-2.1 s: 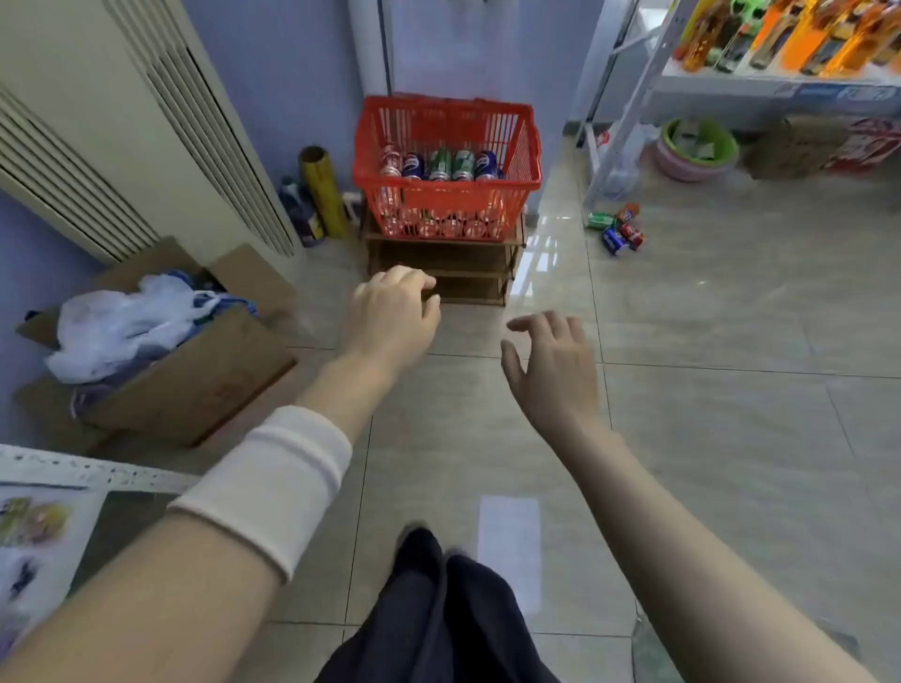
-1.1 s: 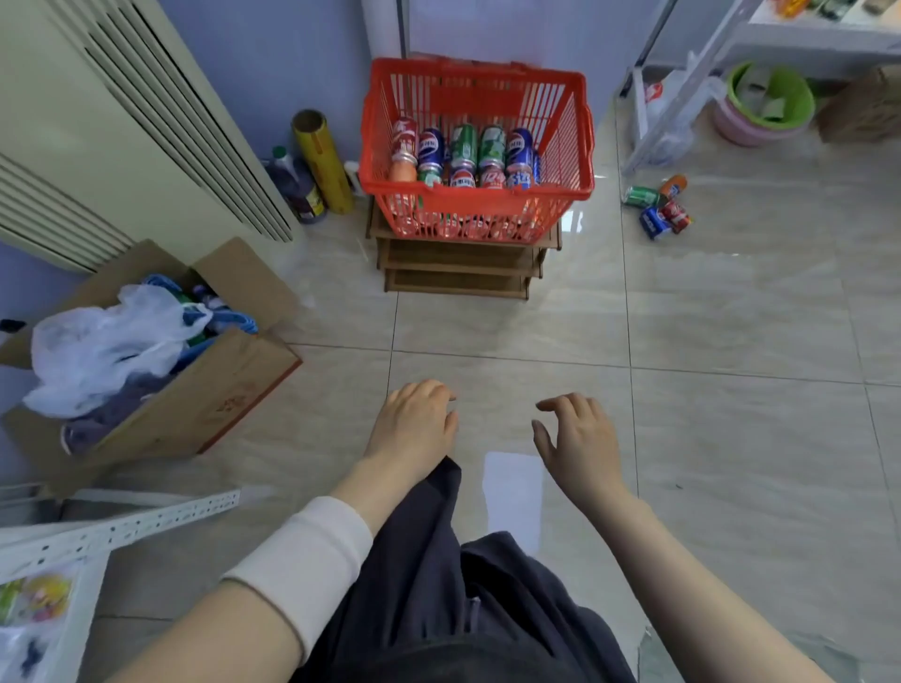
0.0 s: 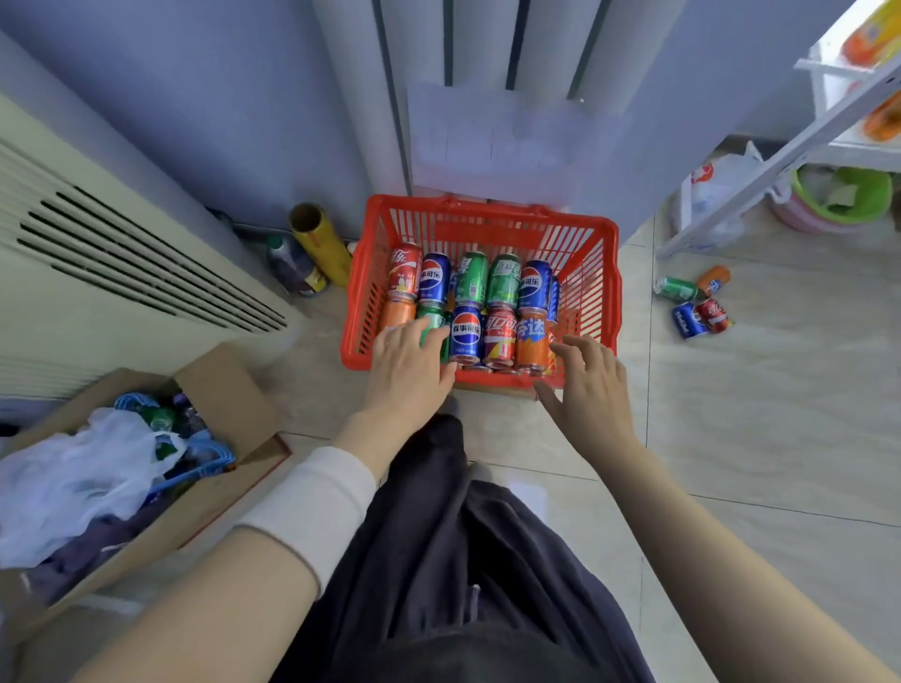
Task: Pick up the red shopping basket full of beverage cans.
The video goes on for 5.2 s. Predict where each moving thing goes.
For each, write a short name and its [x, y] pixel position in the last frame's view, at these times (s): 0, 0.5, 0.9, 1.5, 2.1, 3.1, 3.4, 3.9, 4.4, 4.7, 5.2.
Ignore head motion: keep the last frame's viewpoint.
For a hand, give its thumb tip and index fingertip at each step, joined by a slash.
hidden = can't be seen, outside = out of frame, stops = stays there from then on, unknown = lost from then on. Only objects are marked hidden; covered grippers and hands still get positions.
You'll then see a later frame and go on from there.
red shopping basket: [483, 292] [483, 292] [483, 305] [479, 318] [494, 329] [770, 458] [865, 472] outside outside outside outside
green Sprite can: [472, 279] [472, 279] [472, 279] [473, 277] [492, 284] [791, 410] [895, 423] outside outside outside outside
green Sprite can: [504, 282] [504, 282] [504, 282] [504, 280] [525, 291] [816, 440] outside outside outside outside outside
blue Pepsi can: [466, 335] [466, 335] [466, 335] [468, 326] [483, 337] [751, 458] [845, 462] outside outside outside outside
blue Pepsi can: [535, 286] [535, 286] [535, 286] [534, 286] [556, 298] [846, 471] outside outside outside outside outside
left hand: [452, 354]/[444, 316] [440, 282]/[427, 255] [393, 253]/[376, 265] [370, 243]/[369, 266] [389, 236]/[385, 263] [748, 304]/[710, 320] [877, 309]/[834, 324] outside outside outside outside
right hand: [537, 385]/[557, 355] [537, 325]/[563, 302] [598, 285]/[622, 300] [613, 276]/[603, 299] [639, 295]/[629, 319] outside outside outside outside outside outside

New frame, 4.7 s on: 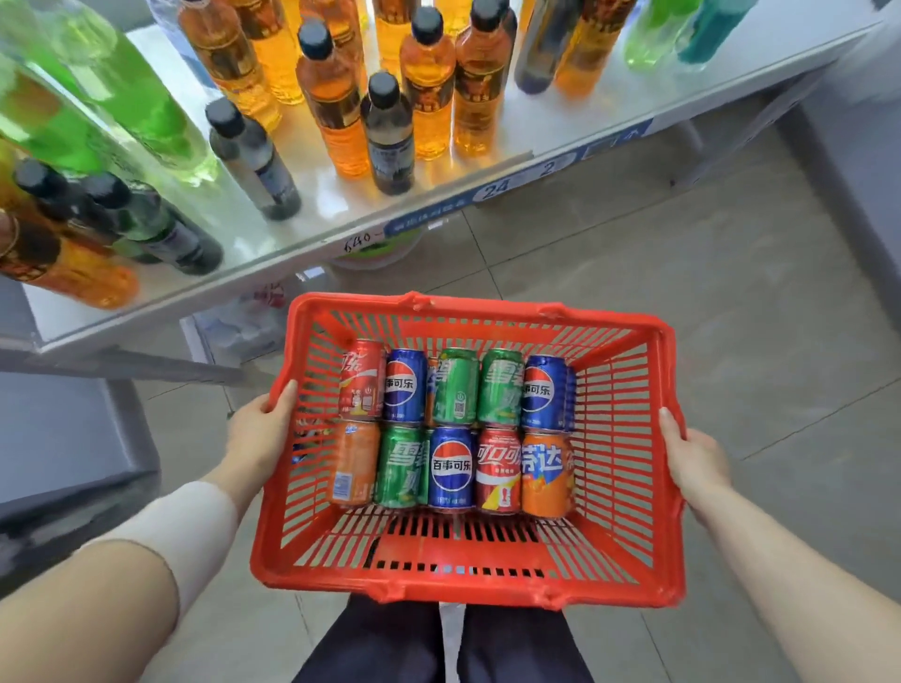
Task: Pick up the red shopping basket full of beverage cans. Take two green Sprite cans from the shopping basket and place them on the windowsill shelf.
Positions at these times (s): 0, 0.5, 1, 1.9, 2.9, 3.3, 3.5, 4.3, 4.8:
red shopping basket: [472, 451] [478, 375] [469, 351] [454, 327] stops
green Sprite can: [456, 386] [454, 333] [448, 326] [433, 310] [436, 310] [433, 311] [434, 311] [442, 318] [496, 322]
green Sprite can: [501, 387] [485, 328] [472, 319] [455, 301] stops
blue Pepsi can: [450, 468] [466, 402] [464, 377] [450, 355] stops
blue Pepsi can: [543, 393] [517, 324] [497, 313] [480, 296] stops
left hand: [295, 378]/[303, 398] [334, 371]/[340, 381] [363, 354]/[364, 370] [354, 336]/[352, 351] [436, 339]/[420, 336] [444, 320]/[422, 322] [449, 319]/[423, 325] [457, 331]/[432, 324] [483, 318]/[471, 316]
right hand: [662, 406]/[653, 442] [599, 305]/[605, 332] [555, 289]/[566, 306] [529, 268]/[540, 285] [475, 292]/[497, 278] [457, 303]/[472, 305] [457, 304]/[474, 299] [447, 302]/[450, 315] [491, 313]/[495, 321]

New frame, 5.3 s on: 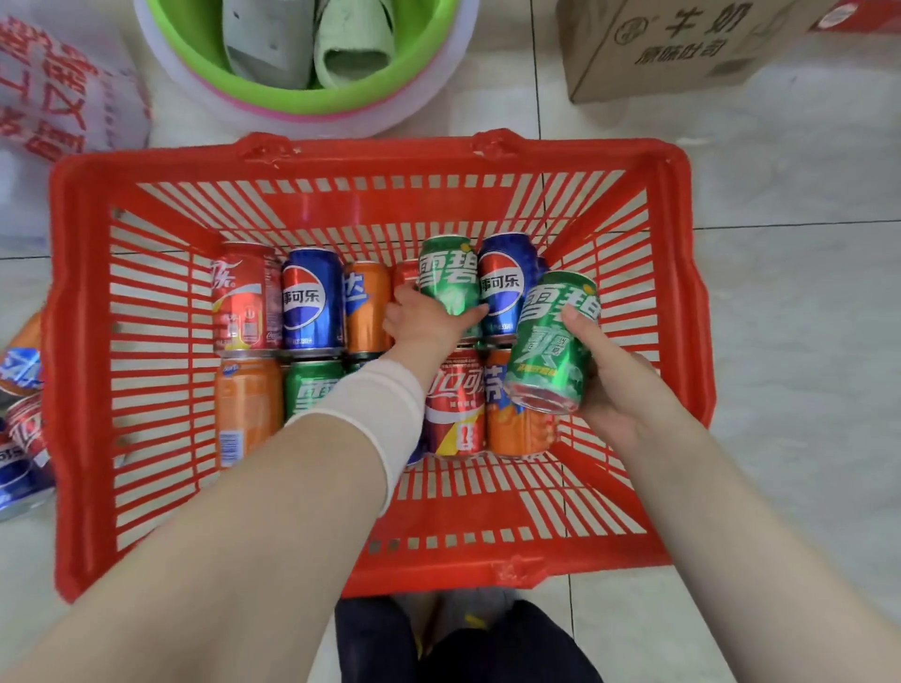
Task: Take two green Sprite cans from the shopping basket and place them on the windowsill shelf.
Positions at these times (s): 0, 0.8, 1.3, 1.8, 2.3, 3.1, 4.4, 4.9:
left hand: [485, 300]/[405, 291] outside/[270, 549] unknown

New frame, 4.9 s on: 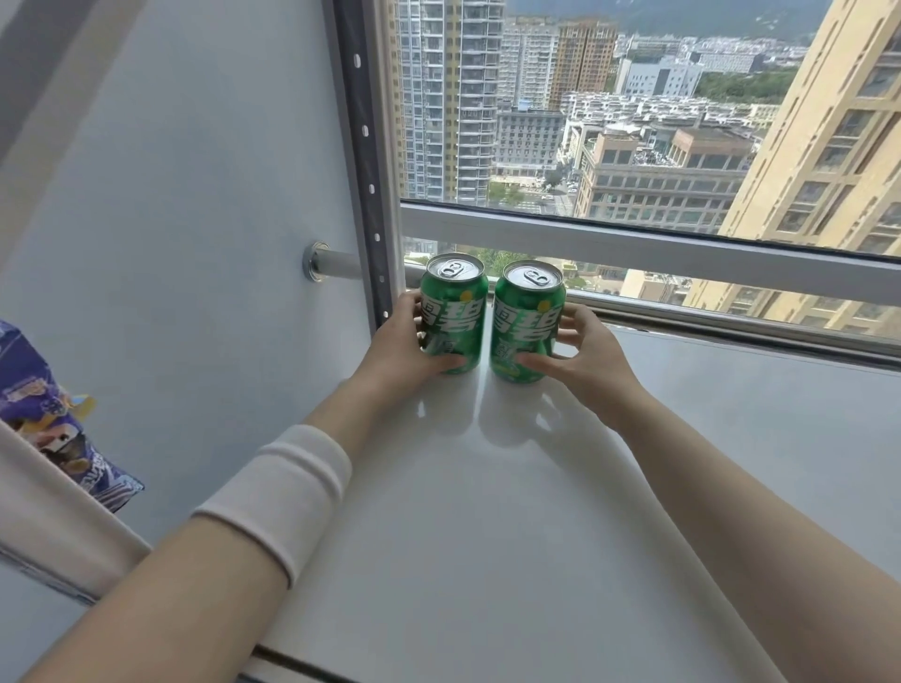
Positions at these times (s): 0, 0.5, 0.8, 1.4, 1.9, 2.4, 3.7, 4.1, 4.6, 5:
green Sprite can: [527, 321] [526, 319] [526, 324] [529, 348] [528, 348] [531, 351] [533, 387] [533, 387] hidden hidden
green Sprite can: [453, 313] [459, 308] [459, 313] [456, 335] [457, 334] [459, 335] [460, 385] [460, 385] hidden hidden
left hand: [468, 359]/[437, 299] [473, 351]/[442, 294] [471, 356]/[442, 297] [475, 384]/[436, 319] [479, 382]/[436, 316] [482, 383]/[436, 317] outside outside outside outside
right hand: [516, 357]/[541, 307] [515, 351]/[543, 306] [516, 357]/[543, 310] [519, 383]/[547, 330] [518, 383]/[546, 331] [519, 386]/[550, 333] outside unknown

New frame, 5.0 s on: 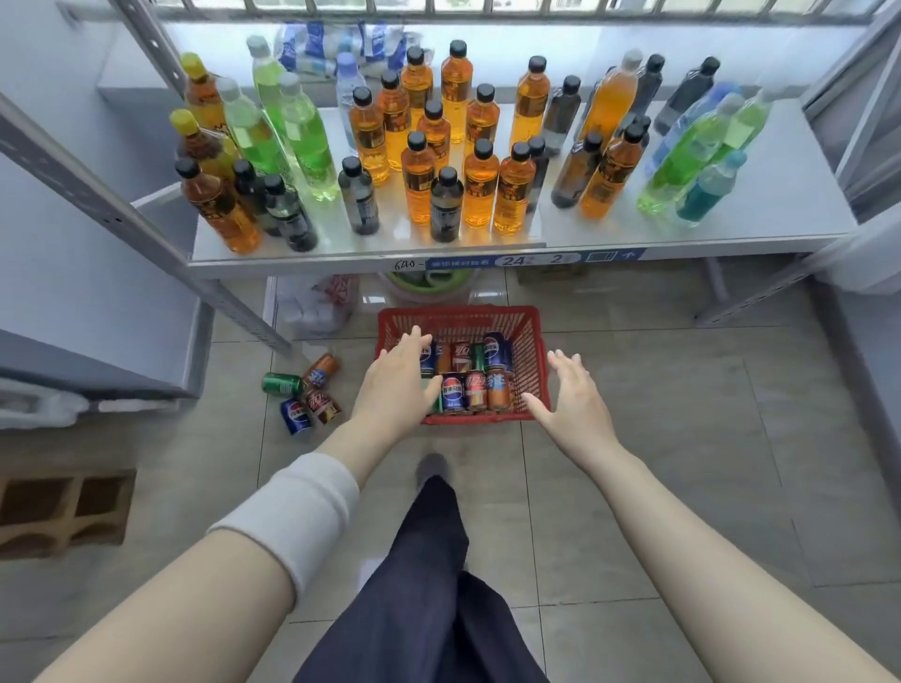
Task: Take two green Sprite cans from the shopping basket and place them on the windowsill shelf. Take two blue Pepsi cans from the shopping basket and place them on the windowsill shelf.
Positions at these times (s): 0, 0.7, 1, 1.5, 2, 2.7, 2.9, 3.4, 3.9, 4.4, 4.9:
blue Pepsi can: [452, 394] [452, 394] [452, 394] [453, 391] [455, 391] [450, 362] [448, 366] [417, 383] [297, 287] outside outside
blue Pepsi can: [496, 352] [496, 352] [496, 352] [494, 348] [495, 350] [499, 356] [496, 361] [479, 381] [382, 289] outside outside
left hand: [440, 370]/[428, 327] [451, 384]/[435, 372] [463, 385]/[447, 374] [464, 395]/[437, 383] [466, 395]/[447, 393] [467, 361]/[447, 368] [466, 372]/[439, 372] [444, 404]/[398, 381] [323, 319]/[276, 272] outside outside
right hand: [523, 389]/[551, 346] [514, 364]/[534, 357] [499, 362]/[514, 361] [479, 349]/[501, 349] [483, 356]/[501, 353] [489, 367]/[492, 360] [484, 368]/[489, 366] [455, 412]/[472, 377] [342, 333]/[377, 279] outside outside

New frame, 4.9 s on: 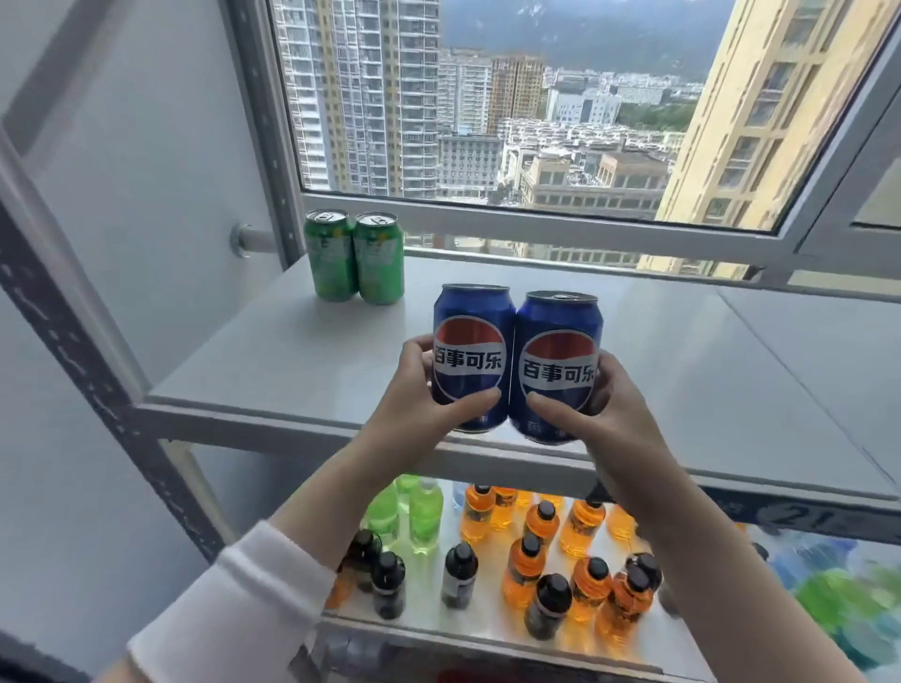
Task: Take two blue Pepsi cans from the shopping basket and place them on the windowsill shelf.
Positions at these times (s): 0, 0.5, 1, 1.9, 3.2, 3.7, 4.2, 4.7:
blue Pepsi can: [472, 356] [462, 282] [453, 273] [441, 264] [424, 260] stops
blue Pepsi can: [556, 366] [519, 290] [507, 277] [494, 269] [475, 263] stops
left hand: [492, 396]/[458, 342] [475, 313]/[448, 271] [470, 302]/[442, 262] [456, 261]/[449, 221] [441, 258]/[431, 218] [444, 260]/[438, 203] [489, 309]/[480, 238] [591, 588]/[569, 455]
right hand: [529, 406]/[548, 350] [492, 316]/[520, 281] [483, 304]/[510, 267] [477, 252]/[499, 223] [456, 249]/[480, 221] [458, 234]/[499, 204] [516, 298]/[565, 247] [639, 594]/[700, 480]

